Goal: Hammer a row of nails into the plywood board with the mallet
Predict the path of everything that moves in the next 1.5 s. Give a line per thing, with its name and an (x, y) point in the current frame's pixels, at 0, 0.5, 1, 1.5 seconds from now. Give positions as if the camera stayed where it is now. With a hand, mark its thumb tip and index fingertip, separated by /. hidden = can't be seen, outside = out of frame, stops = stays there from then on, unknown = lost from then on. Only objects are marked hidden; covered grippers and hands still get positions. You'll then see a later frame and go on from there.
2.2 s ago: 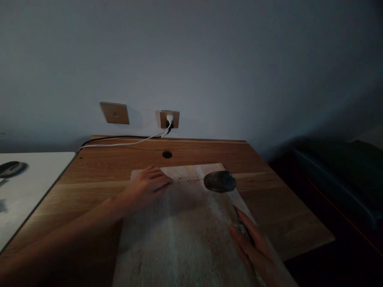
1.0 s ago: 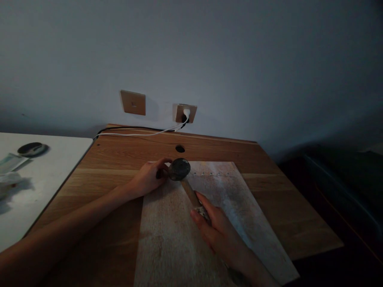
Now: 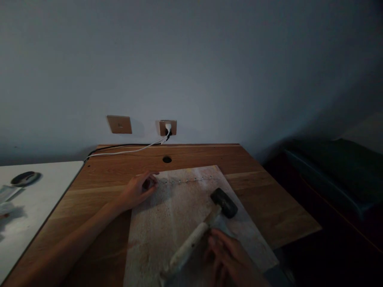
plywood board: (189, 223) (189, 223) (192, 222) (241, 200)
left hand: (155, 185)/(159, 178) (149, 197)/(148, 186) unknown
right hand: (207, 236)/(203, 250) (231, 239)/(227, 230) (252, 237)/(247, 222) (290, 206)/(281, 199)

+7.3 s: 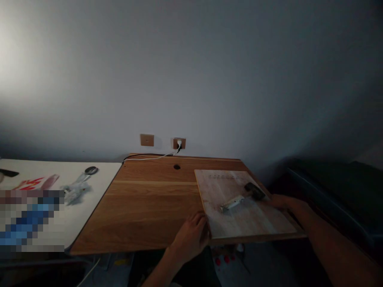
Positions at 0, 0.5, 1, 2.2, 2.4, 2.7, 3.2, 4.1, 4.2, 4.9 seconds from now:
plywood board: (237, 199) (238, 202) (238, 202) (196, 208) (187, 210) (179, 212) stops
bunch of small nails: (221, 177) (221, 177) (221, 177) (221, 177) (221, 177) (221, 177) (221, 177) (179, 181) stops
left hand: (205, 235)/(211, 224) (215, 246)/(214, 220) (216, 248)/(214, 221) (163, 221)/(167, 216) (150, 223)/(154, 218) (150, 193)/(154, 187) (156, 182)/(162, 179) (162, 181)/(164, 183) (165, 178)/(164, 181) (166, 181)/(170, 184)

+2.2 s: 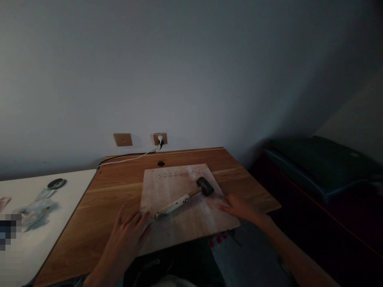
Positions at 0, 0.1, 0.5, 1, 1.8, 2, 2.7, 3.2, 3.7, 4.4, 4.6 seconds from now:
plywood board: (182, 203) (174, 207) (164, 211) stops
bunch of small nails: (178, 174) (178, 174) (178, 174) (178, 174) (156, 175) (156, 175) (156, 175) (155, 175) (155, 174) (159, 177) (159, 185)
left hand: (147, 224)/(152, 217) (133, 230)/(139, 223) (131, 197)/(136, 190) (138, 183)/(145, 180) (145, 181)/(148, 184) (148, 178)/(147, 181) (149, 181)/(154, 183) (152, 178)/(154, 180) (153, 181)/(162, 179) (157, 179)/(160, 179) (155, 189)/(159, 188)
right hand: (217, 205)/(225, 208) (213, 209)/(220, 212) (195, 175)/(197, 175) (183, 175)/(183, 170) (174, 179)/(174, 174) (174, 179)/(174, 174) unknown

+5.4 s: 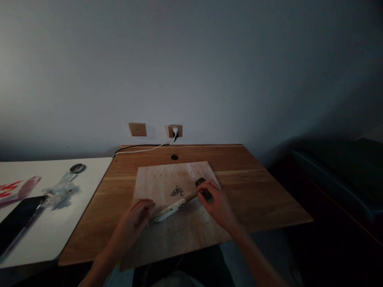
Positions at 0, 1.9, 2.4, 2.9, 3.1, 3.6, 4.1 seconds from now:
plywood board: (177, 208) (127, 203) (124, 204) stops
crumpled white tissue: (60, 195) (60, 195) (60, 195) (62, 195) (76, 189) (82, 203) (77, 205)
left hand: (149, 210)/(155, 208) (70, 249)/(80, 233) unknown
right hand: (200, 193)/(196, 194) (174, 226)/(169, 215) (178, 210)/(161, 207) (162, 201)/(149, 204) (129, 203)/(130, 192) (82, 203)/(85, 197) (79, 202)/(87, 201)

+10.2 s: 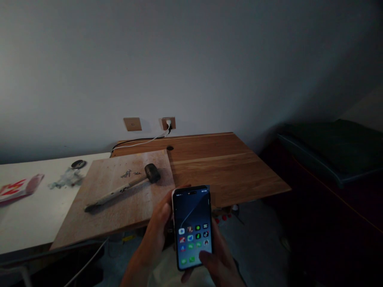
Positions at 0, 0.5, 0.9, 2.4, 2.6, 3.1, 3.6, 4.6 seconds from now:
black smartphone: (193, 228) (186, 239) (185, 237) (183, 244) (185, 241) (191, 231) (189, 230) (188, 234)
right hand: (200, 254)/(190, 217) (198, 263)/(185, 219) (200, 275)/(183, 218) (197, 282)/(178, 220) (198, 278)/(180, 219) (201, 262)/(187, 218) (190, 266)/(193, 214) (200, 265)/(188, 221)

